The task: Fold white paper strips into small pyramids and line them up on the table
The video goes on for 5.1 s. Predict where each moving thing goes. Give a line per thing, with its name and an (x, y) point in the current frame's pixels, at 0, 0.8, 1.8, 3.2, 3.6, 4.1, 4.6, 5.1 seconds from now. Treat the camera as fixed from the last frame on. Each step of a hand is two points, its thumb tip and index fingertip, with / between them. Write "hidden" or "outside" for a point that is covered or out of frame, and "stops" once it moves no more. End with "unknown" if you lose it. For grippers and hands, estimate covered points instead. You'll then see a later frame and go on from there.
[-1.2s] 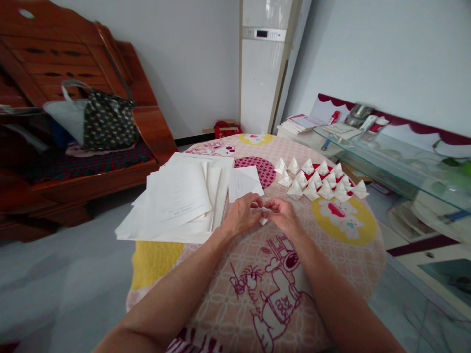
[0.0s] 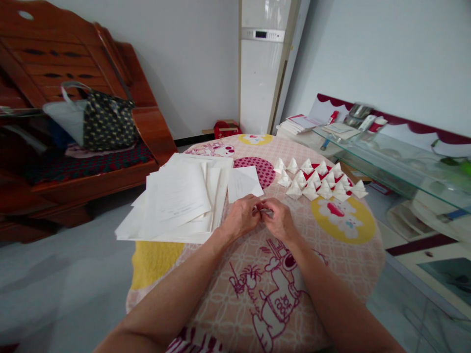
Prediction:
small white folded paper pyramid: (263, 212) (264, 208) (265, 209) (262, 207) (327, 189) (361, 201) (354, 194) (355, 195)
left hand: (255, 213)/(262, 212) (250, 209)/(256, 209) (252, 210)/(258, 211) (251, 194)/(253, 199) (250, 195)/(251, 195) (251, 198)/(253, 198) stops
right hand: (263, 212)/(257, 210) (272, 210)/(265, 201) (271, 206)/(277, 218) (275, 212)/(267, 212) (332, 192)/(325, 188) (371, 207)/(364, 206) (362, 202)/(356, 201) (340, 196)/(336, 199)

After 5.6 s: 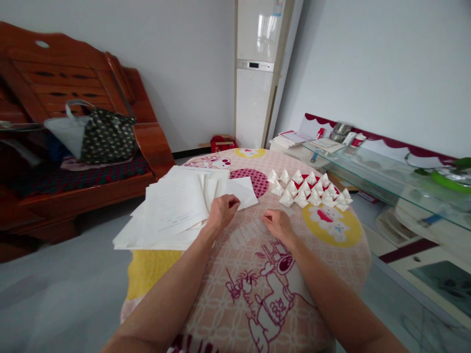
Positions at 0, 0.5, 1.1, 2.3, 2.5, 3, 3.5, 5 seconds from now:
small white paper sheet: (240, 192) (239, 191) (243, 188) (253, 202) (258, 202) (259, 204) (259, 220) (258, 220)
left hand: (237, 204)/(239, 205) (240, 210)/(239, 206) (249, 205)/(247, 206) (245, 201)/(249, 197) (247, 204)/(253, 201) (250, 212)/(256, 210) unknown
right hand: (263, 217)/(265, 225) (262, 218)/(269, 226) (257, 218)/(260, 202) (271, 210)/(266, 204) (270, 210)/(267, 201) (274, 213)/(266, 210) (273, 229)/(274, 233) (272, 220)/(270, 212)

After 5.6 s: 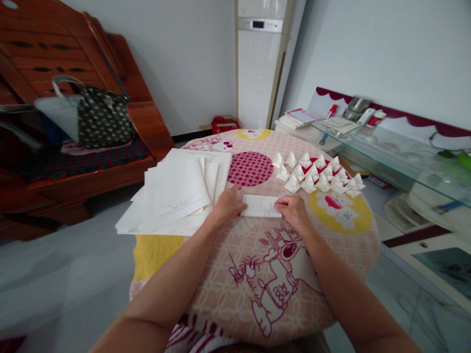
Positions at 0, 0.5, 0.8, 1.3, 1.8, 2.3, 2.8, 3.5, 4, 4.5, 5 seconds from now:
left hand: (243, 205)/(240, 189) (243, 205)/(240, 190) (243, 205)/(241, 189) (243, 205)/(241, 189) (243, 205)/(241, 190) (244, 204)/(246, 189) (254, 210)/(264, 207) (256, 215)/(265, 208) stops
right hand: (277, 206)/(273, 207) (277, 206)/(273, 206) (276, 206)/(273, 206) (276, 206)/(273, 205) (277, 206)/(272, 204) (277, 205)/(273, 204) (276, 205)/(273, 204) (268, 209)/(265, 211) (264, 217)/(262, 218) (287, 219)/(286, 221) (264, 215)/(262, 212)

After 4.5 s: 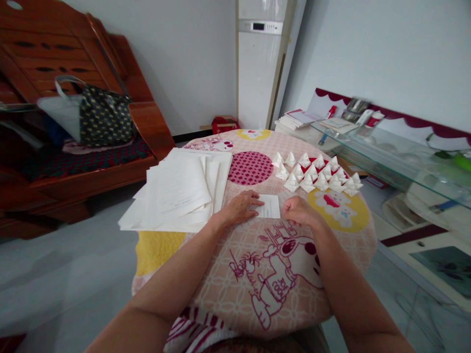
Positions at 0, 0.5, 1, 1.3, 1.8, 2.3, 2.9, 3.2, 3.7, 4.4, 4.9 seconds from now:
small white paper sheet: (267, 206) (263, 203) (259, 206) (258, 205) (260, 204) (259, 202) (262, 200) (259, 199) (262, 205) (256, 205) (256, 206)
left hand: (255, 213)/(264, 204) (257, 214)/(264, 206) (241, 213)/(259, 203) (238, 213)/(256, 203) (250, 215)/(256, 205) (246, 217)/(256, 206) (246, 206)/(253, 207) (253, 210)/(251, 213) (258, 214)/(255, 217) (248, 202)/(242, 208) (248, 201)/(243, 204)
right hand: (286, 217)/(285, 219) (264, 213)/(261, 211) (265, 214)/(262, 211) (269, 216)/(263, 211) (263, 214)/(263, 211) (259, 217)/(257, 215) (263, 215)/(258, 214) (265, 212)/(263, 216) (266, 215)/(274, 220) (268, 208)/(265, 195) (267, 208)/(263, 209)

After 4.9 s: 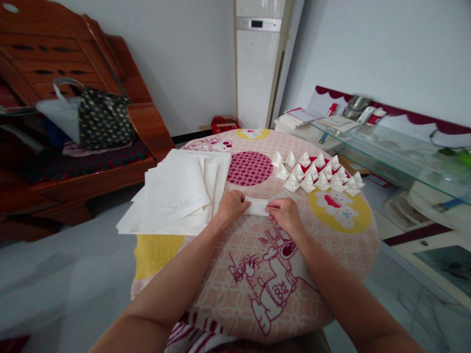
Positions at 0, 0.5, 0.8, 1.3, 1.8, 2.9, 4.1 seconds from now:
left hand: (247, 202)/(243, 205) (247, 202)/(243, 204) (247, 203)/(243, 203) (247, 203)/(242, 203) (246, 202)/(243, 197) (253, 214)/(261, 204) (253, 213)/(260, 203)

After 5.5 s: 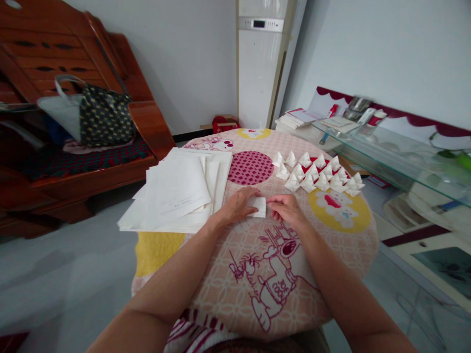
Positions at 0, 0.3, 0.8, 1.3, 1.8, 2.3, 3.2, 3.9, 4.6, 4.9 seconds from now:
small white paper sheet: (258, 207) (265, 205) (270, 211) (266, 214) (264, 213) stops
left hand: (255, 209)/(262, 198) (258, 204)/(261, 205) (255, 219)/(262, 223) (246, 217)/(254, 223) (256, 219)/(258, 222) (257, 215)/(255, 218) (255, 212)/(255, 211) stops
right hand: (269, 205)/(264, 204) (272, 196)/(269, 198) (277, 205)/(277, 203) (276, 211)/(274, 204) (268, 224)/(268, 224) (269, 227)/(270, 228) (271, 228)/(271, 230) (271, 228)/(271, 230) (262, 225)/(270, 227) (263, 224)/(268, 222)

